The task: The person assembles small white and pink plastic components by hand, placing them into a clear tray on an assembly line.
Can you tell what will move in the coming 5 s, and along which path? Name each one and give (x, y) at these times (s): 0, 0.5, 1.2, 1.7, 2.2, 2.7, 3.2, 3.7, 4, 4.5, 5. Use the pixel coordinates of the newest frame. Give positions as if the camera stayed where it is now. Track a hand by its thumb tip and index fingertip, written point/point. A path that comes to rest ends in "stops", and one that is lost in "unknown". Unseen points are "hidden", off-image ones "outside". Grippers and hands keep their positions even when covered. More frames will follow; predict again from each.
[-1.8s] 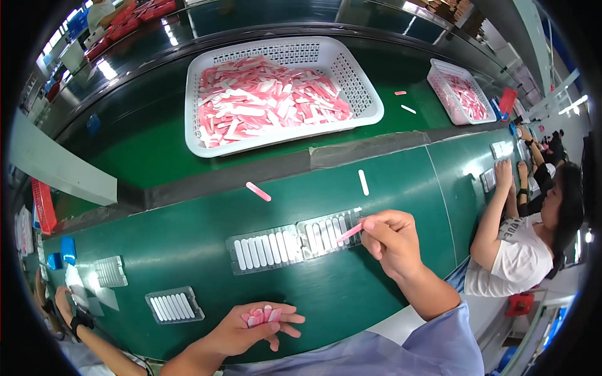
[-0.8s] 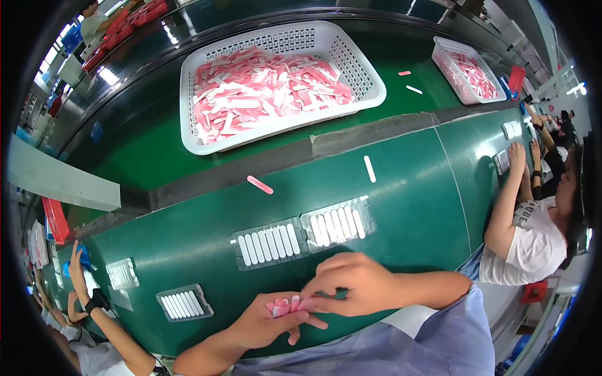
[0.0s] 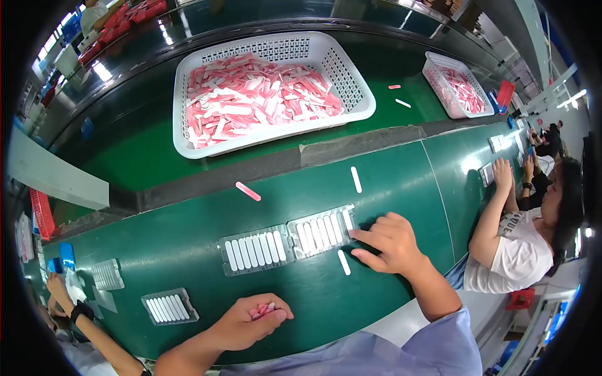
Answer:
clear plastic slotted tray: (322, 232) (322, 232) (322, 232) (322, 232) (322, 232) (325, 231) (314, 236) (276, 237) (252, 238) (231, 240) (128, 266)
clear plastic slotted tray: (255, 250) (255, 250) (255, 250) (255, 250) (255, 250) (255, 250) (255, 250) (219, 249) (197, 251) (177, 254) (102, 275)
clear plastic slotted tray: (169, 307) (169, 307) (169, 307) (169, 307) (169, 307) (169, 307) (174, 307) (176, 252) (156, 253) (137, 258) (82, 278)
clear plastic slotted tray: (106, 275) (106, 275) (106, 275) (106, 275) (106, 275) (106, 275) (106, 275) (106, 275) (112, 275) (156, 321) (221, 314)
bunch of pink and white strips: (262, 309) hidden hidden hidden hidden hidden (160, 313) (124, 292) (109, 280) (160, 324) (162, 320)
pink and white strip: (344, 262) (343, 260) (356, 223) (348, 223) (348, 223) hidden hidden hidden hidden hidden hidden
left hand: (283, 316)/(290, 318) (311, 275)/(315, 251) (305, 269)/(312, 247) (279, 292)/(281, 268) (310, 266)/(309, 241) (272, 306)/(261, 269) (187, 326)/(163, 289) (178, 275)/(159, 232) (125, 295)/(110, 261) (176, 335)/(159, 306) (235, 326)/(228, 299)
right hand: (354, 251)/(357, 236) (349, 271)/(350, 264) (360, 227)/(355, 214) (348, 222)/(340, 189) (367, 206)/(364, 191) (353, 251)/(344, 205) (345, 251)/(335, 204) (313, 248)/(302, 205) (292, 250)/(275, 207) (271, 251)/(255, 210) (154, 273)/(130, 241)

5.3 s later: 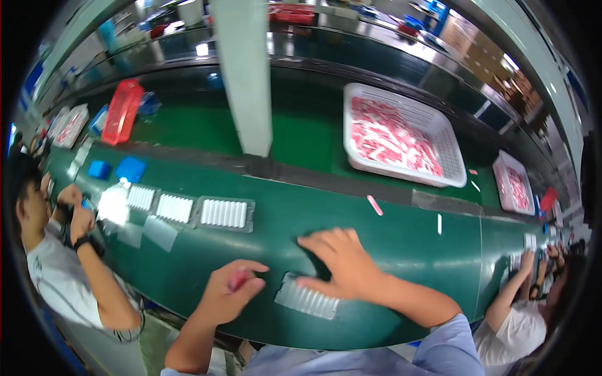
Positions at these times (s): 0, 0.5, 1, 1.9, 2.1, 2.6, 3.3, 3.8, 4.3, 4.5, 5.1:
clear plastic slotted tray: (309, 296) (361, 269) (354, 248) stops
bunch of pink and white strips: (239, 279) (300, 256) (300, 253) (299, 250) (295, 249) (295, 249) (293, 253) (313, 264) (295, 250) (292, 249) (302, 257)
pink and white strip: hidden hidden hidden (320, 254) (319, 250) (321, 248) (333, 256) stops
pink and white strip: hidden hidden hidden hidden hidden hidden hidden (322, 254) (350, 256) (346, 257) hidden
left hand: (264, 287)/(267, 274) (312, 261)/(317, 244) (311, 254)/(319, 243) (312, 254)/(324, 249) (310, 250)/(321, 245) (312, 251)/(319, 242) (299, 241)/(313, 236) (329, 265)/(340, 257) (309, 248)/(318, 244) (305, 248)/(314, 239) (311, 262)/(326, 247)
right hand: (302, 279)/(303, 239) (362, 293)/(365, 255) (342, 259)/(336, 229) (339, 251)/(339, 246) (344, 256)/(341, 248) (337, 247)/(338, 238) (334, 289)/(337, 271) (328, 260)/(328, 245) (357, 259)/(356, 256) (352, 256)/(354, 253) (342, 248)/(343, 225)

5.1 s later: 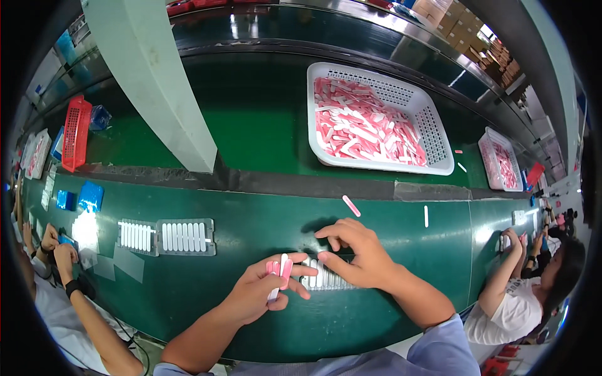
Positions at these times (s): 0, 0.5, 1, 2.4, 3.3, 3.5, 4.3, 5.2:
bunch of pink and white strips: (278, 273) (288, 279) (295, 284) (305, 298) (301, 294) (301, 295) (302, 295) (296, 297)
left hand: (288, 279)/(304, 258) (297, 289)/(315, 271) (299, 287)/(317, 271) (312, 308)/(332, 298) (304, 304)/(324, 275) (306, 303)/(321, 273) (319, 295)/(324, 305) (315, 299)/(322, 307)
right hand: (322, 261)/(321, 236) (341, 262)/(341, 262) (329, 275)/(326, 248) (325, 293)/(325, 286) (333, 286)/(330, 262) (318, 301)/(321, 291) (330, 300)/(319, 284) (325, 296)/(317, 287)

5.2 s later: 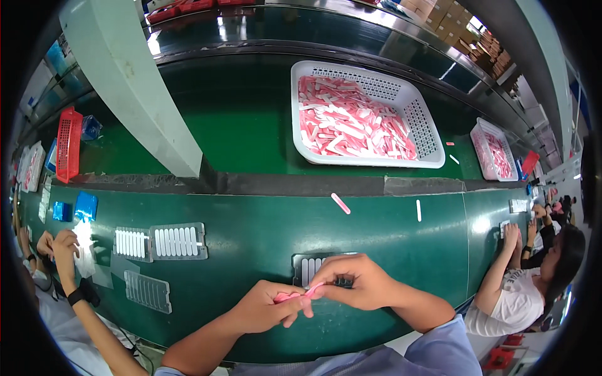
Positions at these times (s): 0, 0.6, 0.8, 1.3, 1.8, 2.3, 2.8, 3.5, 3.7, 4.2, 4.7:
clear plastic slotted tray: (325, 270) (325, 270) (325, 270) (325, 270) (325, 270) (325, 270) (326, 270) (248, 244) (211, 244) (177, 250) (177, 250)
clear plastic slotted tray: (148, 292) (148, 292) (148, 292) (148, 292) (148, 292) (148, 292) (148, 292) (177, 302) (229, 311) (275, 316) (347, 287)
bunch of pink and white strips: (290, 297) (290, 283) (291, 284) (295, 294) (296, 291) (297, 300) (298, 308) (258, 314) (247, 315) (224, 317) (260, 273)
pink and white strip: (314, 289) (343, 268) (344, 268) (344, 268) hidden hidden hidden hidden hidden hidden hidden
left hand: (309, 299)/(317, 306) (298, 278)/(307, 295) (298, 281)/(304, 300) (305, 291)/(307, 311) (306, 290)/(309, 307) (308, 303)/(315, 300) (301, 308)/(313, 299) (178, 310)/(174, 299) (238, 322)/(236, 310) (235, 314)/(237, 299) (279, 276)/(284, 261)
right hand: (318, 295)/(310, 287) (343, 293)/(348, 278) (341, 298)/(348, 277) (349, 276)/(352, 271) (350, 294)/(352, 278) (358, 277)/(355, 274) (347, 295)/(342, 280) (274, 264)/(268, 252) (238, 264)/(231, 250) (276, 315)/(265, 286) (360, 302)/(345, 281)

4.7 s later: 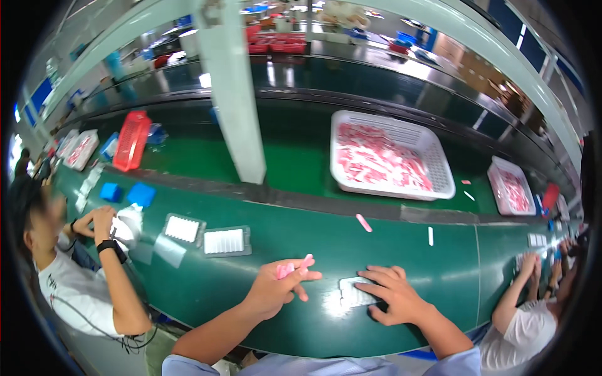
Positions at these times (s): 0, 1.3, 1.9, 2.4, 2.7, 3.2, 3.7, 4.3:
clear plastic slotted tray: (362, 291) (372, 268) stops
bunch of pink and white strips: (293, 268) (311, 302) (326, 306) (321, 301) (322, 302) (318, 300) stops
pink and white strip: hidden hidden (343, 301) (358, 290) (341, 298) (353, 274) (355, 291) (355, 295)
left hand: (308, 270)/(313, 263) (320, 305)/(331, 290) (338, 307)/(348, 295) (331, 303)/(338, 297) (339, 302)/(343, 304) (329, 299)/(333, 298) (324, 299)/(327, 295) (324, 307)/(331, 293)
right hand: (373, 309)/(361, 287) (349, 294)/(340, 272) (354, 288)/(353, 291) (367, 281)/(363, 282) (354, 290)/(348, 293) (366, 270)/(360, 271) (371, 308)/(360, 297) (367, 305)/(366, 299)

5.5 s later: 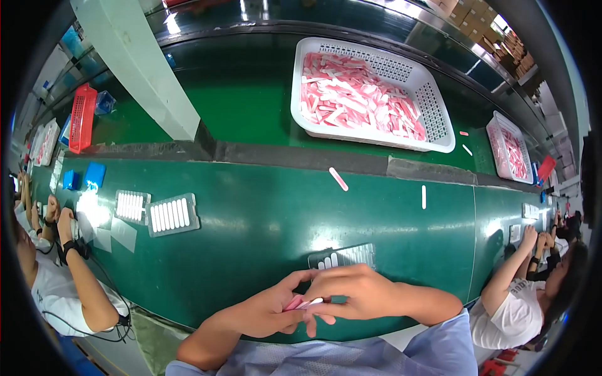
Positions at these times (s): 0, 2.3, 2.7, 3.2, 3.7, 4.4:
bunch of pink and white strips: (299, 303) (286, 287) (287, 289) (289, 293) (299, 295) (282, 286)
pink and white strip: hidden hidden (309, 285) (305, 293) (333, 264) (342, 266)
left hand: (316, 311)/(325, 275) (296, 286)/(295, 294) (296, 286)/(305, 293) (298, 292)/(315, 293) (301, 292)/(318, 297) (283, 285)/(298, 283)
right hand: (315, 309)/(306, 303) (315, 290)/(304, 277) (317, 289)/(307, 278) (322, 288)/(307, 281) (348, 258)/(343, 256) (355, 288)/(351, 276)

